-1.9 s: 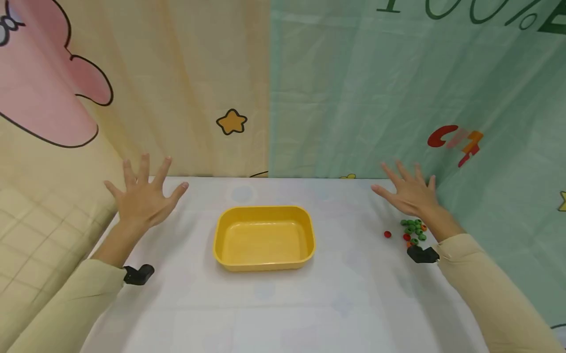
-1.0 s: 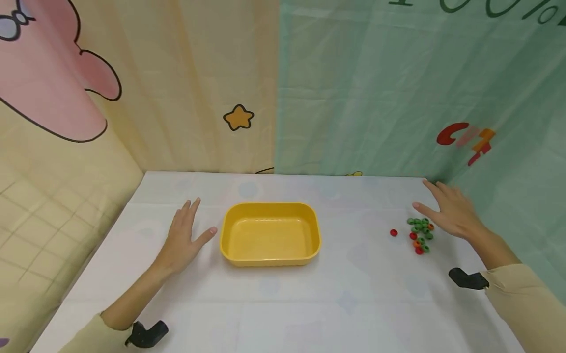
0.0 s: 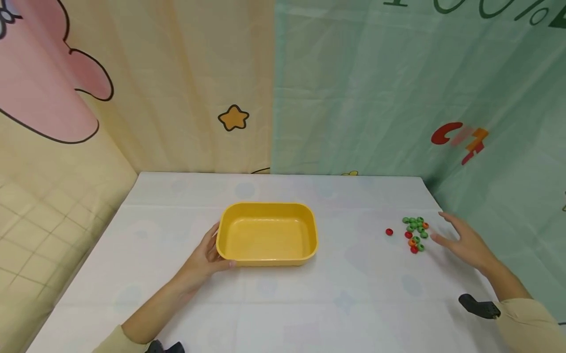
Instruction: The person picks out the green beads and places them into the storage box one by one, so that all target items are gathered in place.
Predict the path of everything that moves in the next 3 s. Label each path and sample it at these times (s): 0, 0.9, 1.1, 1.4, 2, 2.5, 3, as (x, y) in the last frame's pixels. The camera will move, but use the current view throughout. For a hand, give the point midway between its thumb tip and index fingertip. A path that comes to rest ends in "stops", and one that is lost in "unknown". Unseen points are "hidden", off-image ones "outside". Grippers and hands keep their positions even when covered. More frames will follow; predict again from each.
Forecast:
green bead: (420, 247) (420, 247) (420, 247) (421, 247) (421, 242) (408, 229) (379, 214)
right hand: (437, 225) (425, 249) (421, 250) (422, 250) (423, 245) (409, 234) (379, 217)

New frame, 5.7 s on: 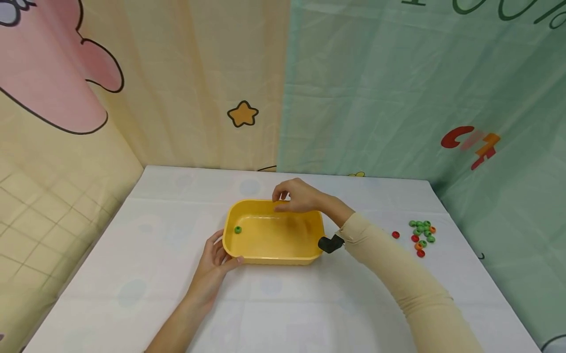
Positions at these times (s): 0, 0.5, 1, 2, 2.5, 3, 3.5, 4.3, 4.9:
right hand: (273, 207) (289, 207) (305, 205) (350, 209) (376, 213) (399, 224) (423, 234) (434, 243) (432, 243)

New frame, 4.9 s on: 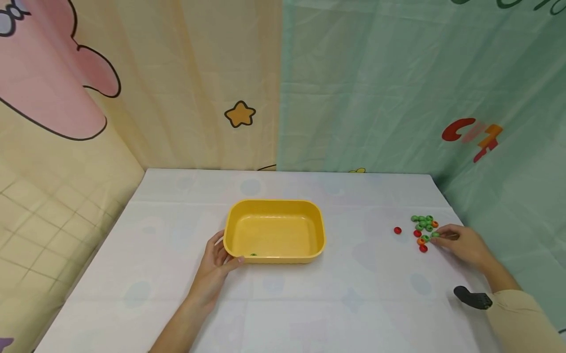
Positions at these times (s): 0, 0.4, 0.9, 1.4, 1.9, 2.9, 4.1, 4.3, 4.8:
green bead: (434, 234) (429, 226) (411, 218) (392, 213) (372, 210) (332, 204) (280, 201) (270, 201) (252, 211)
right hand: (434, 238) (428, 230) (410, 222) (390, 217) (371, 215) (330, 208) (278, 204) (268, 206) (250, 215)

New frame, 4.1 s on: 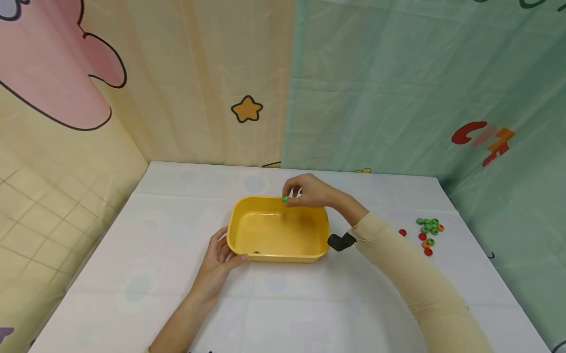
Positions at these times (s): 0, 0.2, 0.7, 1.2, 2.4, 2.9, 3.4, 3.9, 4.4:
green bead: (286, 199) (275, 199) (257, 208) (247, 218) stops
right hand: (283, 203) (272, 204) (254, 212) (253, 210) (283, 206) (299, 206) (320, 204) (340, 205) (361, 209)

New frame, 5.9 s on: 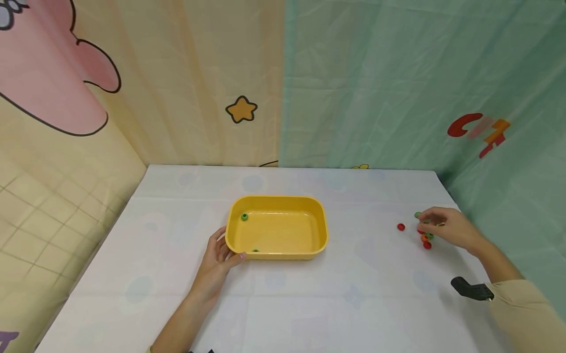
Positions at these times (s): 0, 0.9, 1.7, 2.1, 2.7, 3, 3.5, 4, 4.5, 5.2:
green bead: (430, 236) (429, 236) (428, 231) (422, 224) (407, 218) (400, 216) (389, 214) (379, 210) (367, 209) (351, 203)
right hand: (419, 225) (430, 239) (429, 234) (421, 227) (405, 222) (400, 221) (389, 217) (378, 214) (367, 212) (350, 206)

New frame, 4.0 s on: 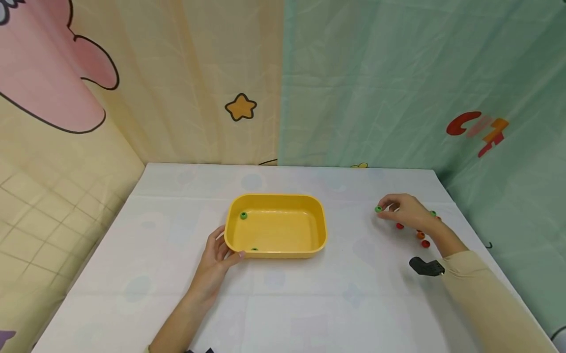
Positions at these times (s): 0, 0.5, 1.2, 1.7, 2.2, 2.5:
green bead: (378, 209) (367, 207) (351, 201) (336, 195) (318, 191) (306, 191)
right hand: (378, 213) (367, 211) (349, 205) (335, 200) (317, 195) (305, 195)

